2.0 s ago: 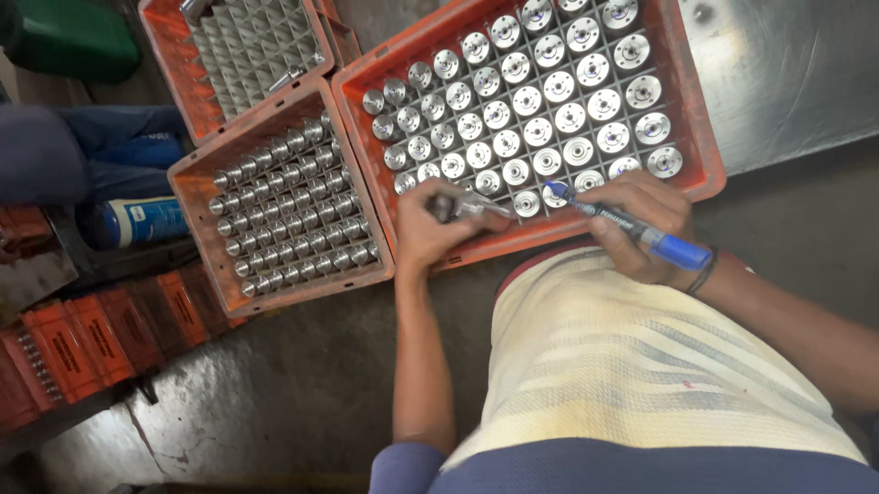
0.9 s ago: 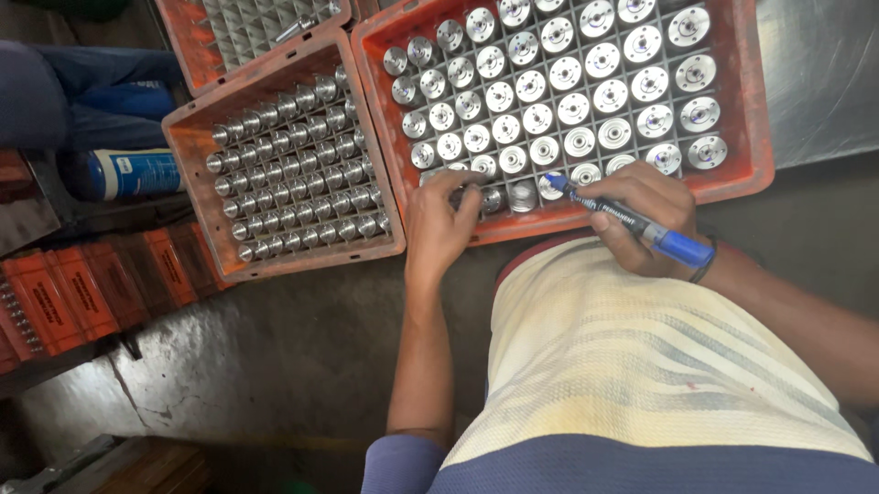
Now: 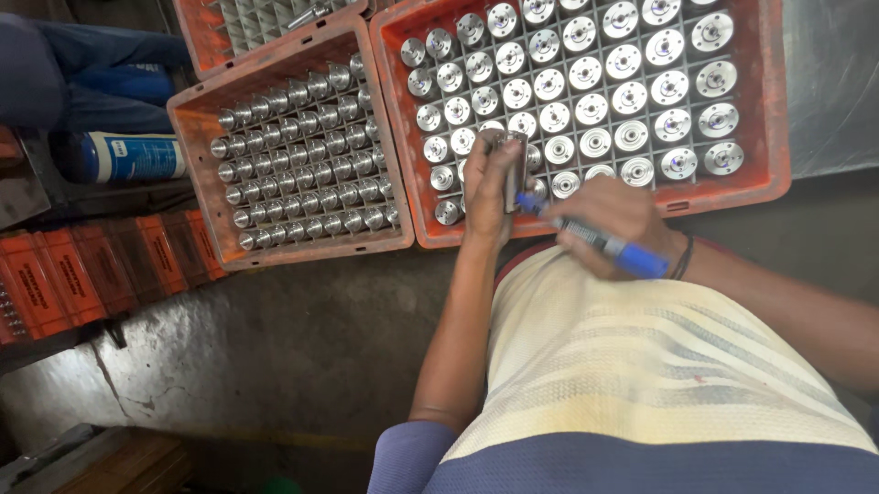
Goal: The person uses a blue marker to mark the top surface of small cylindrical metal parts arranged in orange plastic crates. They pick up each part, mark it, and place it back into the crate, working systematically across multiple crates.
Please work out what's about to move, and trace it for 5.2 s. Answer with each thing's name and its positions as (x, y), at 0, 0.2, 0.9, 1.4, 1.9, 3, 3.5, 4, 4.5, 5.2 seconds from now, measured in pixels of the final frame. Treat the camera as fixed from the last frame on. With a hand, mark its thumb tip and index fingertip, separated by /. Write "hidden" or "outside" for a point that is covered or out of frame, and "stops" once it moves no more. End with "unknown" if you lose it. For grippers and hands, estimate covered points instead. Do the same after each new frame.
blue permanent marker: (593, 237) (592, 239) (610, 214) (618, 214) (612, 228) (588, 221) (606, 213) (556, 231) (550, 252) (590, 220)
steel cylindrical part: (514, 172) (507, 174) (493, 205) (502, 199) stops
steel cylindrical part: hidden hidden hidden (475, 204) (445, 198) (465, 209) (474, 204) stops
steel cylindrical part: (448, 211) (448, 211) hidden hidden hidden hidden (446, 210) (474, 179) (464, 196) (452, 211)
left hand: (508, 147)/(512, 137) (494, 156)/(500, 132) (477, 189)/(458, 211) (471, 178)/(478, 211) (427, 207)/(441, 172) (444, 197)/(447, 185) (443, 226)/(430, 186) (451, 159)/(477, 150) (449, 169)/(475, 161) (453, 167)/(423, 142)
right hand: (564, 231)/(555, 215) (562, 231)/(551, 217) (578, 205)/(571, 185) (585, 203)/(576, 183) (572, 214)/(562, 202) (555, 216)/(546, 196) (574, 205)/(564, 186) (527, 224)/(516, 209) (528, 252)/(513, 236) (558, 214)/(547, 195)

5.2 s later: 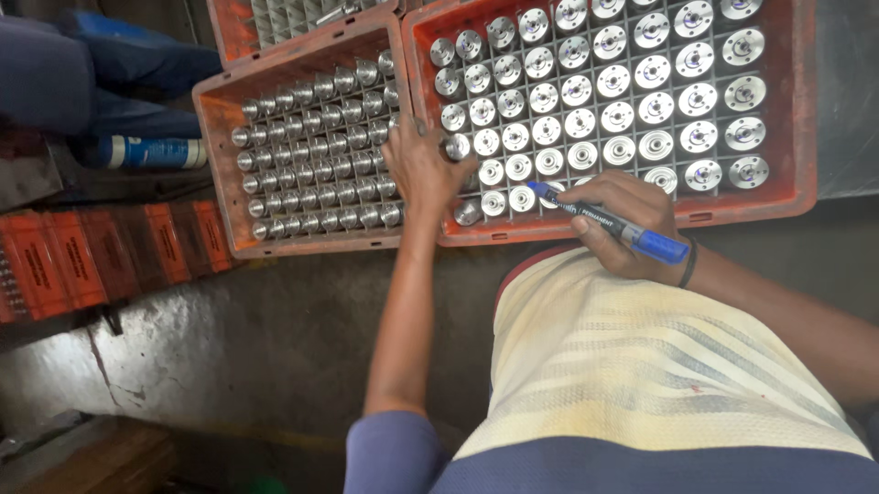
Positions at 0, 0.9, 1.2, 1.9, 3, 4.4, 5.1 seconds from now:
blue permanent marker: (611, 224) (595, 228) (602, 223) (587, 235) (632, 220) (664, 208) (622, 237)
steel cylindrical part: hidden (504, 179) (458, 150) (459, 181) stops
steel cylindrical part: (490, 172) (490, 172) (490, 172) (507, 161) hidden hidden (489, 175)
steel cylindrical part: (545, 130) (545, 130) (545, 130) (545, 130) (545, 130) (545, 130) (557, 144)
left hand: (471, 167)/(443, 141) (498, 156)/(501, 134) (469, 154)/(430, 131) (484, 130)/(508, 124) (526, 158)/(494, 129) (529, 148)/(511, 120) (545, 115)/(566, 118)
right hand: (579, 217)/(569, 198) (561, 221)/(554, 203) (571, 215)/(563, 197) (560, 229)/(553, 213) (601, 209)/(597, 189) (628, 195)/(624, 175) (596, 226)/(590, 210)

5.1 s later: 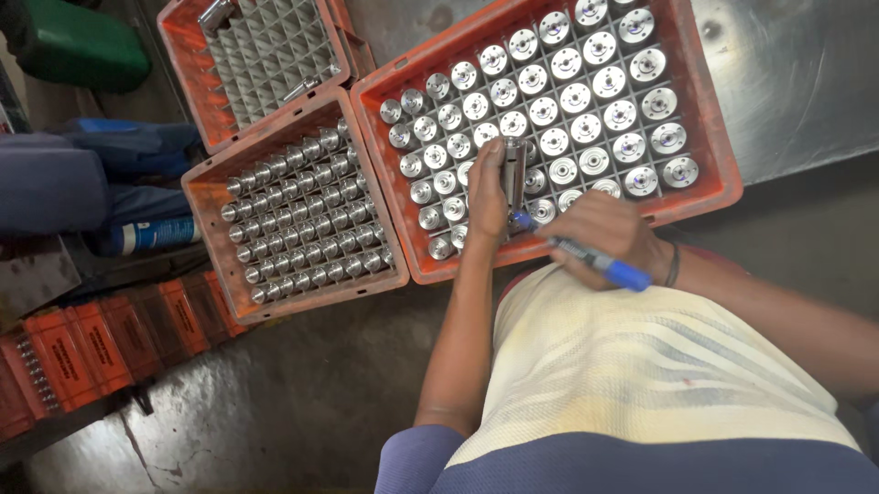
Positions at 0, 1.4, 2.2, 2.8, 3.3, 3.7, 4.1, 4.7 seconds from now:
blue permanent marker: (581, 251) (629, 227) (658, 223) (685, 223) (633, 252) (656, 241) (709, 203) (683, 202)
steel cylindrical part: hidden (542, 173) (528, 156) hidden hidden hidden hidden hidden
steel cylindrical part: (554, 141) (554, 141) (554, 141) (554, 141) (562, 162) (568, 166) (555, 144) hidden
steel cylindrical part: (543, 111) (543, 111) (543, 111) (543, 111) (543, 111) (543, 111) (543, 111) (575, 152)
left hand: (497, 149)/(519, 147) (525, 144)/(552, 144) (549, 172)/(523, 139) (563, 160)/(534, 140) (541, 130)/(560, 129) (564, 141)/(566, 135) (584, 151)/(554, 130) (566, 117)/(573, 128)
right hand: (556, 244)/(547, 231) (599, 218)/(594, 198) (626, 214)/(620, 192) (653, 210)/(646, 190) (608, 245)/(601, 229) (622, 235)/(619, 214) (674, 193)/(666, 173) (645, 194)/(646, 173)

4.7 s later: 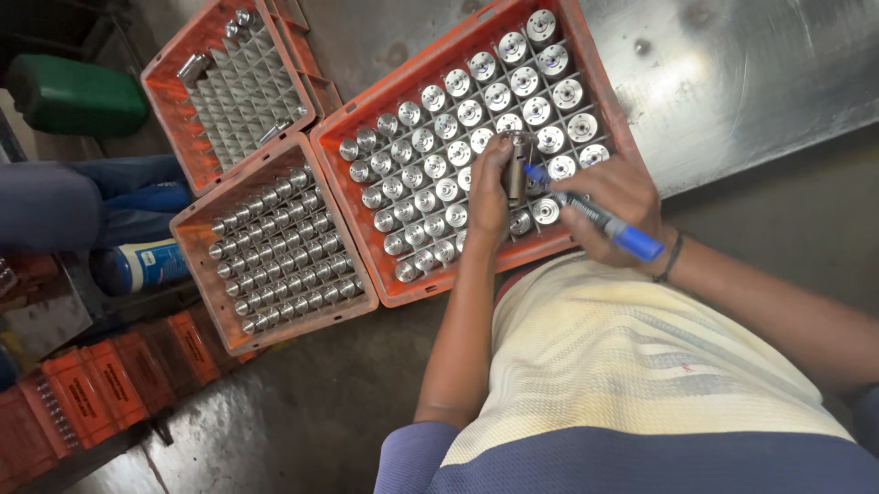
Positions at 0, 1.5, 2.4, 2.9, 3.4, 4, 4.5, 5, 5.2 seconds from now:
blue permanent marker: (596, 214) (589, 200) (611, 172) (577, 203) (591, 177) (597, 172) (582, 171) (583, 196) (593, 173)
steel cylindrical part: (510, 125) (511, 150) (509, 119) hidden hidden hidden hidden hidden hidden
steel cylindrical part: (496, 96) (496, 96) (496, 96) (495, 122) (508, 140) hidden hidden hidden hidden
steel cylindrical part: (482, 66) (482, 66) (482, 66) (482, 66) (482, 66) (482, 66) (499, 132) (505, 136) (479, 91)
left hand: (503, 139)/(514, 148) (488, 124)/(518, 121) (516, 118)/(490, 103) (470, 96)/(501, 93) (510, 122)/(508, 111) (502, 81)/(467, 67) (477, 102)/(512, 99) (496, 110)/(503, 105) (496, 98)/(464, 76)
right hand: (564, 209)/(561, 191) (558, 196)/(553, 179) (579, 167)/(573, 149) (551, 200)/(546, 181) (560, 177)/(556, 158) (565, 167)/(560, 150) (549, 169)/(546, 150) (553, 192)/(546, 177) (560, 168)/(556, 150)

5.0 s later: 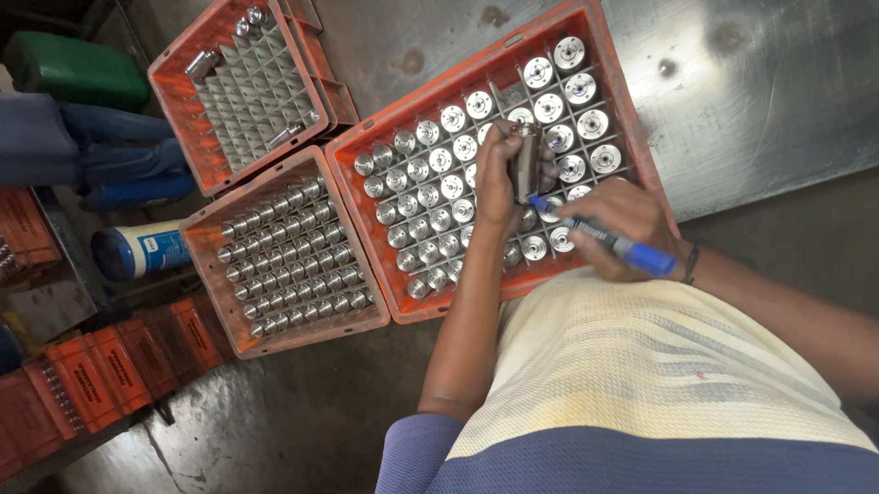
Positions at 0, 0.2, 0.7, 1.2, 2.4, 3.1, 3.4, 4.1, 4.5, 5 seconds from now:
blue permanent marker: (604, 237) (617, 216) (621, 212) (598, 222) (568, 256) (573, 242) (585, 224) (590, 223) (588, 219) (567, 251)
steel cylindrical part: (525, 163) (500, 116) (506, 90) stops
steel cylindrical part: (479, 104) (472, 106) (453, 110) (516, 168) (478, 104) stops
steel cylindrical part: (452, 118) (452, 118) (452, 118) (452, 118) (463, 165) (487, 177) (445, 117) stops
steel cylindrical part: (464, 147) (464, 147) (464, 147) (464, 147) hidden hidden hidden (463, 147) (447, 145) (467, 166)
left hand: (517, 137)/(524, 132) (518, 125)/(485, 100) (459, 112)/(438, 86) (495, 143)/(517, 131) (430, 138)/(462, 126) (477, 149)/(486, 143) (446, 142)/(418, 115) (472, 146)/(446, 143) (464, 142)/(436, 138) (439, 135)/(473, 120)
right hand: (575, 231)/(568, 215) (583, 209)/(579, 190) (587, 201)/(581, 183) (567, 218)/(560, 199) (547, 252)/(533, 234) (543, 240)/(535, 224) (553, 222)/(545, 202) (557, 222)/(551, 201) (556, 218)/(549, 199) (549, 249)/(532, 228)

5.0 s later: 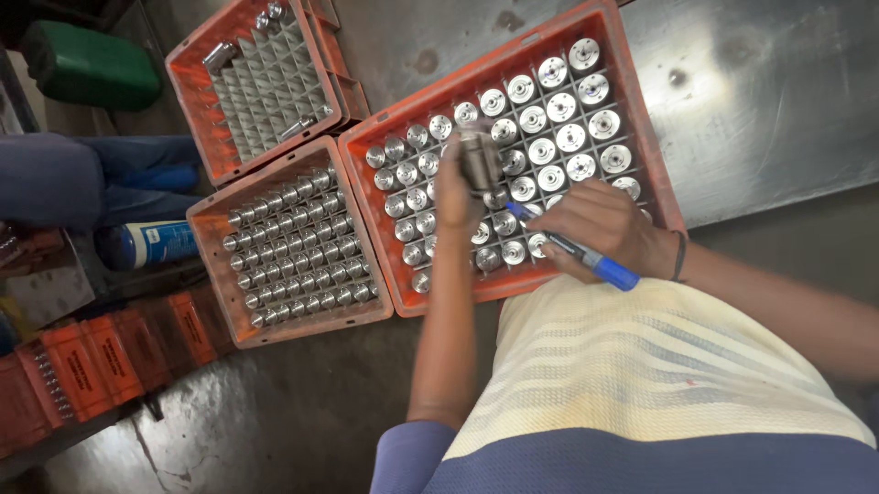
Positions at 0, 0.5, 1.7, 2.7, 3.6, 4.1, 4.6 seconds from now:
blue permanent marker: (573, 247) (582, 235) (576, 249) (612, 217) (582, 260) (589, 223) (593, 217)
steel cylindrical part: (477, 162) (504, 181) (475, 144) stops
steel cylindrical part: hidden hidden (516, 171) (489, 163) hidden hidden hidden
steel cylindrical part: hidden hidden hidden hidden (507, 189) (501, 170) (483, 171)
left hand: (451, 130)/(485, 117) (506, 159)/(506, 147) (491, 141)/(520, 130) (501, 173)/(480, 150) (491, 160)/(508, 159) (514, 182)/(487, 172) (497, 181)/(467, 158)
right hand: (555, 245)/(539, 224) (553, 230)/(544, 215) (554, 246)/(542, 230) (579, 209)/(576, 191) (551, 252)/(547, 237) (557, 217)/(555, 198) (561, 211)/(559, 193)

